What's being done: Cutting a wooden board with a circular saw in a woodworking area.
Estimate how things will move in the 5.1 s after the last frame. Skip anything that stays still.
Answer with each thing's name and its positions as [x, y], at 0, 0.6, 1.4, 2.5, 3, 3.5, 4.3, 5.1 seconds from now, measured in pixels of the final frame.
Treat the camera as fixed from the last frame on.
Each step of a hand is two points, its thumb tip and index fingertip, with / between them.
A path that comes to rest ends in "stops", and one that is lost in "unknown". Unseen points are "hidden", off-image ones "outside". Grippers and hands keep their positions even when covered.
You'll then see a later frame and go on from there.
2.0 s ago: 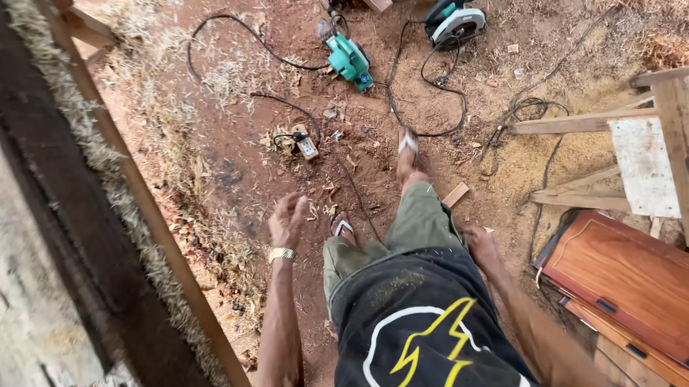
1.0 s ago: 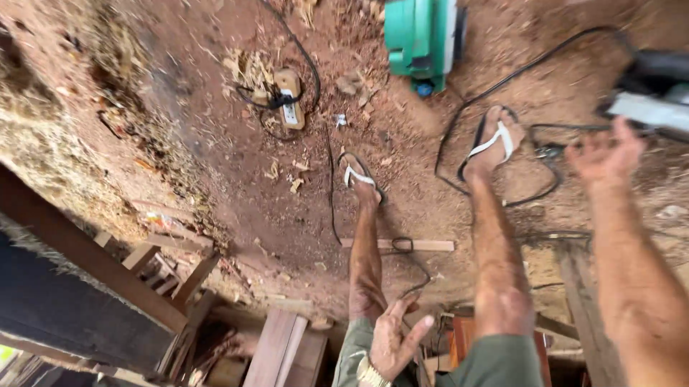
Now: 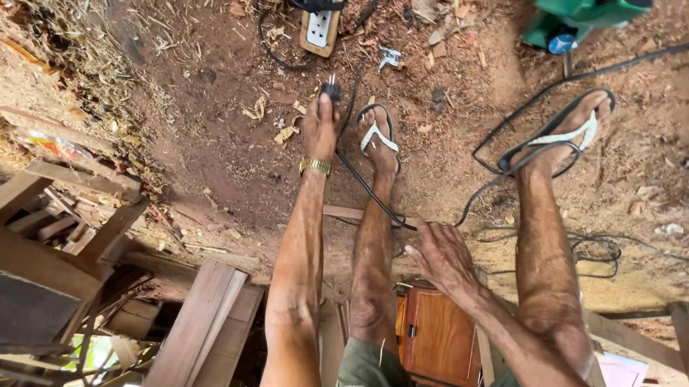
black power plug with cord: [331, 92] [316, 53] [311, 38] [311, 38] [311, 38] hidden hidden hidden
left hand: [327, 96]/[331, 99] [313, 50]/[306, 40] [308, 100]/[268, 81] unknown
right hand: [410, 247]/[416, 218] [421, 214]/[429, 191] outside outside unknown

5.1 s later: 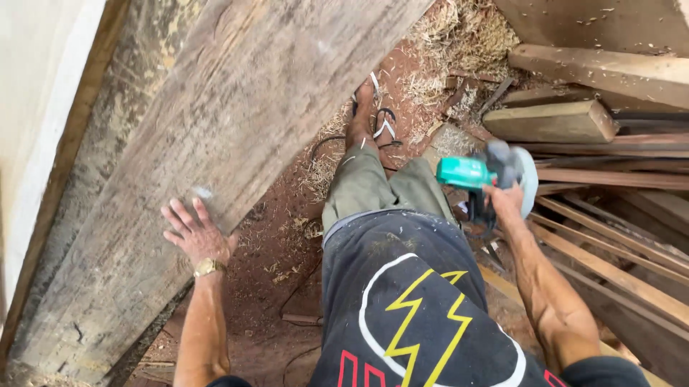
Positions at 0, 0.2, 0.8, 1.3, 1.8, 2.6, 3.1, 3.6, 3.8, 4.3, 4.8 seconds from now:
green and grey circular saw: [490, 177] [498, 139] [504, 52] [504, 44] [517, 57] [519, 29] [512, 25] [501, 29] [485, 23] [486, 27] [481, 25]
long weathered brown board: [215, 161] [242, 138] [257, 132] [265, 148] [270, 138] [264, 135] [257, 124] [244, 128] [248, 124] [255, 130] [234, 140]
left hand: [238, 234]/[192, 197] [238, 241]/[196, 205] [237, 245]/[196, 213] [246, 238]/[200, 206] [250, 231]/[205, 199] [244, 221]/[204, 196] [260, 214]/[201, 192] [258, 209]/[199, 193] [255, 210]/[198, 195] [255, 209]/[196, 191] [256, 215]/[200, 195]
right hand: [485, 184]/[496, 179] [491, 159]/[502, 150] [507, 126]/[524, 96] [517, 120]/[526, 105] [519, 123]/[526, 99] [528, 99]/[534, 76] [515, 94]/[525, 66] [494, 83]/[507, 53] [484, 82]/[499, 61] [480, 72]/[495, 44] [483, 44]/[495, 43]

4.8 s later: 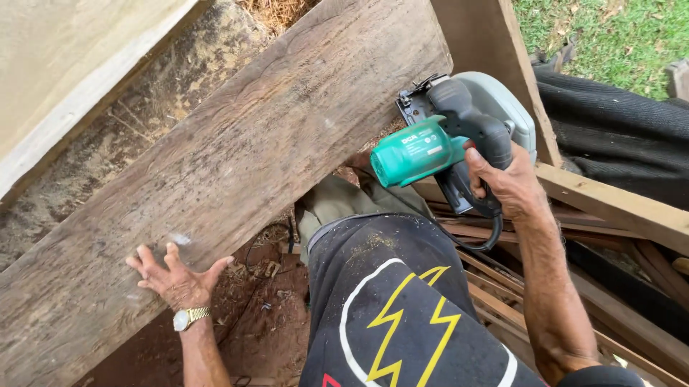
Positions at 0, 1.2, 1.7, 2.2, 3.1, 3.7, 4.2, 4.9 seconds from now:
green and grey circular saw: [454, 134] [540, 190] [491, 126] [426, 81] [428, 92] [418, 94] [417, 98] [409, 94]
long weathered brown board: [221, 188] [175, 194] [168, 178] [170, 144] [214, 124] [223, 118] [226, 100] [232, 95]
left hand: [230, 262]/[171, 241] [407, 81]/[421, 38] [389, 29]/outside outside [219, 28]/[186, 21] stops
right hand: [466, 153]/[468, 151] [641, 208]/[568, 196] [590, 123]/[520, 130] [471, 123]/[444, 120] [449, 159]/[450, 136] [443, 149]/[447, 138] [444, 150]/[447, 139] [435, 145]/[434, 132]

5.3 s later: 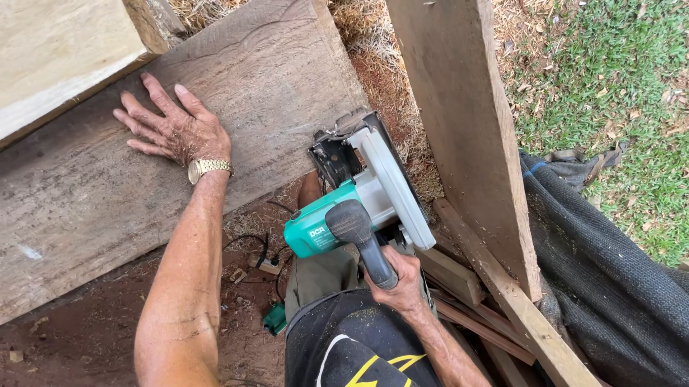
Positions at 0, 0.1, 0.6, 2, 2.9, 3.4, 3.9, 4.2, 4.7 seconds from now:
green and grey circular saw: [358, 204] [360, 206] [356, 201] [350, 189] [343, 175] [338, 166] [333, 159] [331, 155] [324, 145]
long weathered brown board: [167, 156] [169, 157] [159, 154] [156, 152] [143, 164] [134, 167] [123, 168] [120, 169] [111, 169]
right hand: [366, 270]/[369, 260] [367, 271]/[370, 261] [365, 269]/[367, 259] [357, 258]/[360, 248] [350, 247]/[354, 237] [345, 241]/[349, 231] [341, 236]/[345, 225] [338, 231]/[343, 221] [331, 223]/[334, 212]

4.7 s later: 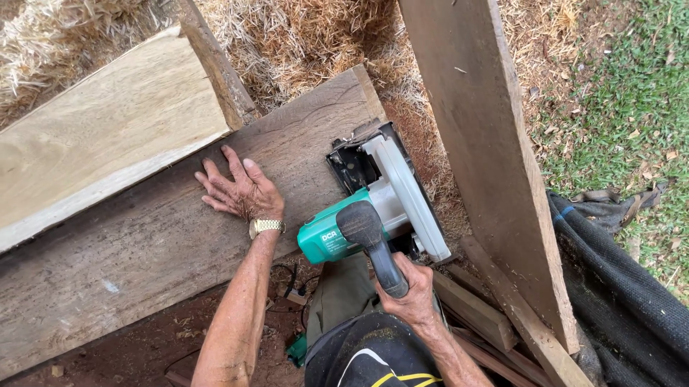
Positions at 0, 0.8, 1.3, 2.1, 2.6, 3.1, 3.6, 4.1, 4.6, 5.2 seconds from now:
green and grey circular saw: [372, 206] [373, 194] [368, 186] [357, 166] [353, 160] [349, 154] [348, 148] [374, 155] [371, 165] [367, 159]
long weathered brown board: [194, 226] [215, 284] stops
left hand: [247, 160]/[227, 147] [380, 215]/[336, 184] [373, 190]/[350, 182] [362, 169]/[338, 160] [358, 161]/[334, 154] [353, 155]/[331, 148] [350, 147]/[329, 142] [342, 145]/[321, 141] [329, 139]/[314, 138] [317, 131]/[305, 129]
right hand: [378, 276]/[381, 267] [376, 273]/[376, 261] [370, 267]/[374, 253] [359, 249]/[363, 237] [356, 244]/[361, 232] [352, 240]/[357, 227] [350, 232]/[358, 220] [350, 241]/[358, 210] [345, 236]/[350, 207] [347, 230]/[351, 210]

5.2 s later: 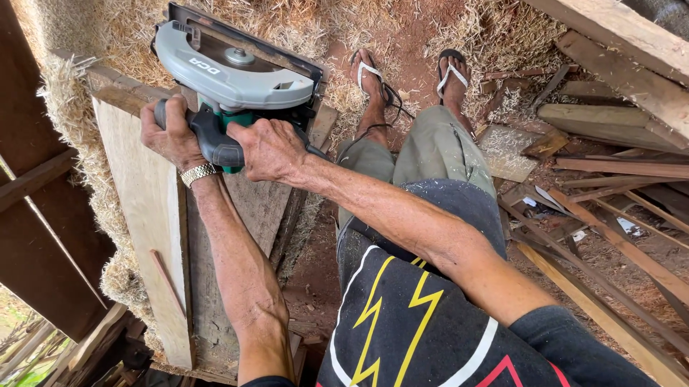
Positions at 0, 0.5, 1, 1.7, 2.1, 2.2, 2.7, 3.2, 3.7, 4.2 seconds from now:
green and grey circular saw: [235, 86] [230, 85] [227, 84] [216, 78] [213, 77] [212, 75] [301, 94] [373, 151] [352, 152] [353, 149]
left hand: [175, 99]/[172, 103] [172, 99]/[169, 103] [167, 99]/[165, 101] [157, 93]/[158, 94] [152, 89]/[152, 91] [152, 88]/[152, 92] [284, 121]/[266, 114] [372, 176]/[347, 169] [349, 174]/[325, 173] [347, 168]/[327, 167]
right hand: [254, 159]/[241, 141] [250, 159]/[238, 141] [246, 159]/[233, 138] [235, 155]/[223, 134] [226, 152]/[211, 125] [227, 151]/[208, 121] [370, 170]/[351, 138] [426, 207]/[425, 191] [407, 209]/[405, 195] [409, 208]/[405, 193]

